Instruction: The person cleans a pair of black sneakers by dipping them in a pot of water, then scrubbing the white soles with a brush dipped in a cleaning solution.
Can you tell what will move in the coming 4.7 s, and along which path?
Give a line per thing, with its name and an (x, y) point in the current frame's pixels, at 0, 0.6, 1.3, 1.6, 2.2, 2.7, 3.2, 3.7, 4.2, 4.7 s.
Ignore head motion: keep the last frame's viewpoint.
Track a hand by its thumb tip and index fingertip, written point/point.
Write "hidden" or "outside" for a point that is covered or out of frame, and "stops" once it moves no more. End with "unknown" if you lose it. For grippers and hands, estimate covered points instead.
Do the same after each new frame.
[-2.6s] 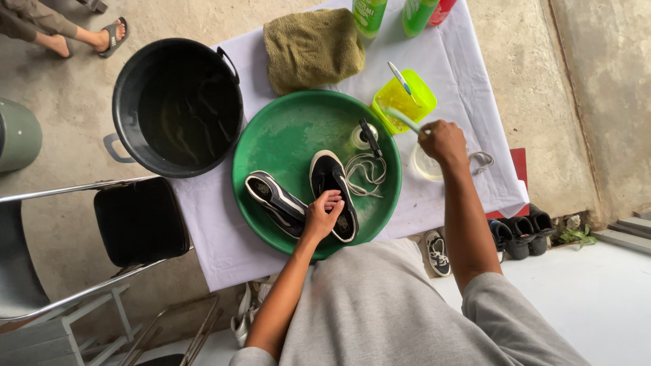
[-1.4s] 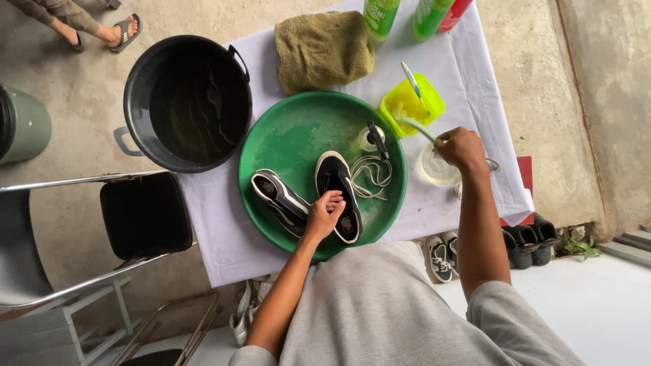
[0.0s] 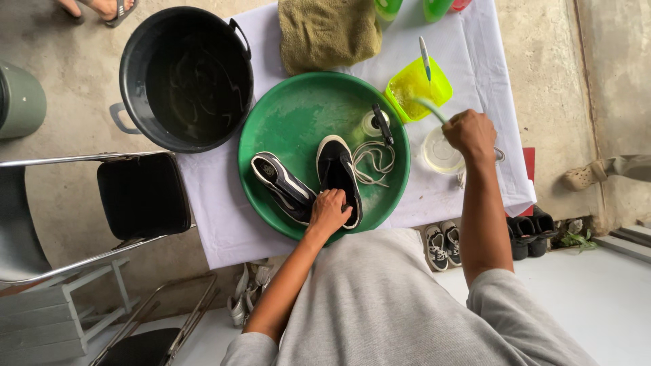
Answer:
mint green long-handled brush: (436, 112) (452, 108) (385, 160) (355, 179) (351, 175) (355, 185) (353, 183) (349, 184) (354, 187) (346, 187)
black sneaker with white sole: (339, 180) (336, 178) (334, 163) (335, 161) (332, 160) (333, 159) (330, 160) stops
left hand: (350, 208)/(342, 203) (354, 196)/(345, 182) (331, 181)/(331, 184) (329, 172)/(329, 169) (323, 173)/(326, 165) (323, 173)/(331, 170) (319, 175)/(327, 172) (312, 174)/(322, 169) (313, 171)/(320, 164) (313, 173)/(319, 163)
right hand: (446, 121)/(447, 120) (459, 136)/(463, 137) (407, 191)/(408, 191) (379, 201)/(379, 191) (374, 195)/(368, 176) (377, 207)/(370, 187) (375, 203)/(367, 184) (374, 200)/(365, 182) (375, 204)/(367, 186) (369, 201)/(362, 188)

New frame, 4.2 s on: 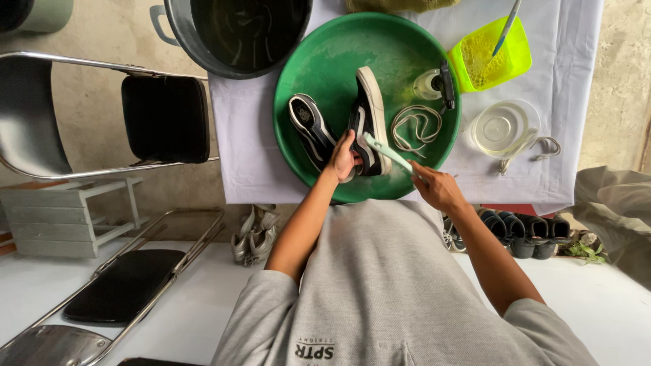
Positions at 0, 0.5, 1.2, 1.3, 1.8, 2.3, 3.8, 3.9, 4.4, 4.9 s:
mint green long-handled brush: (395, 158) (387, 155) (389, 125) (383, 143) (380, 156) (382, 143) (388, 125) (384, 147) (386, 149) (391, 146)
left hand: (351, 132)/(358, 126) (349, 134)/(357, 125) (334, 122)/(361, 119) (325, 120)/(359, 117) (318, 121)/(355, 118) (317, 120)/(355, 117) (324, 119)/(363, 117) (321, 116)/(364, 117) (331, 118)/(357, 116) (344, 123)/(350, 117)
right hand: (413, 179)/(409, 159) (408, 174)/(404, 159) (411, 155)/(406, 138) (407, 161)/(401, 147) (407, 171)/(398, 154) (407, 161)/(400, 144) (405, 155)/(403, 139) (405, 168)/(400, 153) (404, 170)/(399, 152) (414, 161)/(407, 146)

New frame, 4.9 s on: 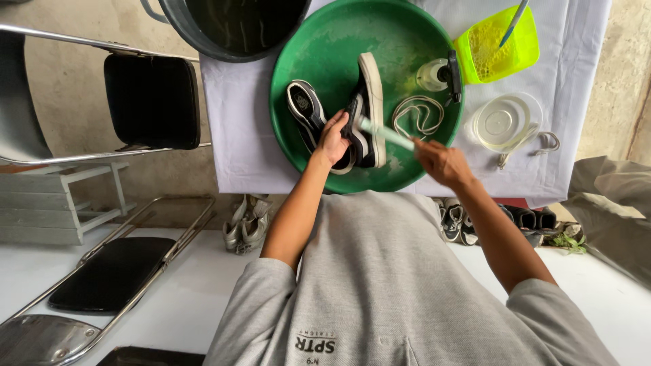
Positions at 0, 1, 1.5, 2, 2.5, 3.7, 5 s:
mint green long-handled brush: (395, 138) (388, 115) (388, 118) (385, 133) (391, 122) (382, 123) (387, 134)
black sneaker with white sole: (367, 112) (366, 110) (370, 109) (364, 110) (362, 100) (356, 104) (356, 102)
left hand: (346, 113)/(352, 107) (346, 111)/(352, 106) (351, 110)/(357, 104) (345, 109)/(352, 102) (339, 109)/(344, 100) (339, 103)/(344, 95) (335, 101)/(342, 96)
right hand: (418, 154)/(411, 138) (412, 143)/(409, 123) (403, 148)/(401, 129) (404, 156)/(403, 141) (397, 133)/(404, 134) (388, 131)/(384, 113) (395, 147)/(391, 131)

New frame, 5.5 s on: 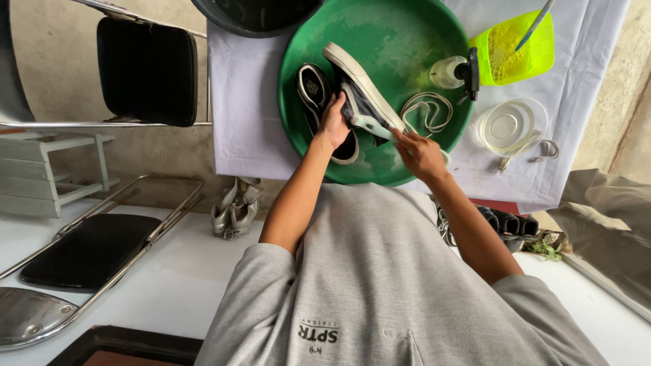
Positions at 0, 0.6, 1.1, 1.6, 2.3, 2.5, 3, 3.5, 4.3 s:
mint green long-handled brush: (388, 134) (402, 147) (387, 134) (404, 133) (388, 106) (417, 134) (393, 101) (391, 101) (416, 131)
left hand: (342, 93)/(350, 85) (341, 94)/(350, 88) (344, 94)/(352, 88) (344, 93)/(353, 88) (344, 94)/(352, 88) (344, 94)/(352, 88) (340, 96)/(348, 88) (359, 100)/(350, 87) (362, 104)/(352, 93)
right hand: (396, 144)/(390, 127) (408, 153)/(401, 136) (394, 145)/(389, 128) (410, 143)/(405, 127) (394, 118)/(393, 100) (421, 143)/(420, 126) (395, 113)/(394, 95) (393, 112)/(392, 93) (417, 136)/(416, 119)

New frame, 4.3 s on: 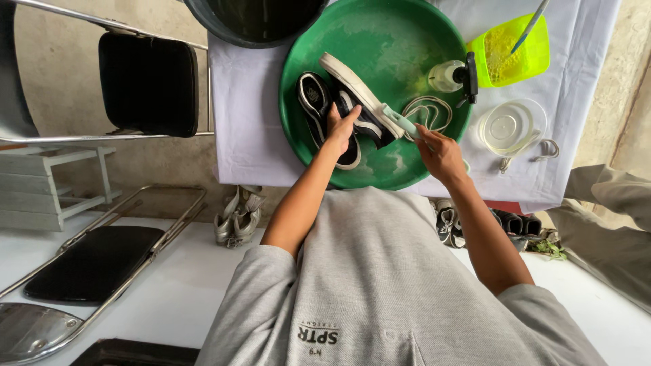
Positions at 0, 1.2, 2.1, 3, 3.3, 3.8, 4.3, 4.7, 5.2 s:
mint green long-handled brush: (415, 132) (404, 124) (385, 102) (415, 135) (393, 107) (396, 111) (399, 107) (412, 137) (407, 138)
right hand: (416, 138)/(414, 121) (409, 134)/(408, 116) (390, 113)/(387, 95) (418, 144)/(417, 127) (397, 118)/(394, 100) (399, 124)/(399, 106) (403, 121)/(401, 102) (415, 146)/(413, 128) (408, 145)/(407, 129)

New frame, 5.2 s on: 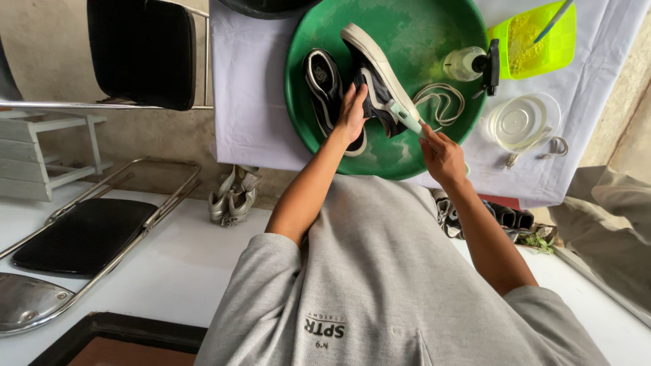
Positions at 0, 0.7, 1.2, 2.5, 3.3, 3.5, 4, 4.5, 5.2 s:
mint green long-handled brush: (419, 129) (424, 125) (408, 92) (409, 124) (414, 122) (417, 121) (410, 117) (414, 118) (399, 96)
left hand: (363, 87)/(358, 80) (365, 65)/(370, 58) (383, 81)/(381, 68) (364, 79)/(366, 68) (365, 79)/(373, 77) (366, 79)/(375, 77) (362, 85)/(370, 82) stops
right hand: (420, 137)/(420, 120) (429, 137)/(428, 118) (416, 109)/(419, 87) (413, 135)/(413, 116) (417, 136)/(417, 116) (419, 135)/(421, 116) (414, 127)/(415, 108) (418, 129)/(418, 111) (405, 112)/(406, 93)

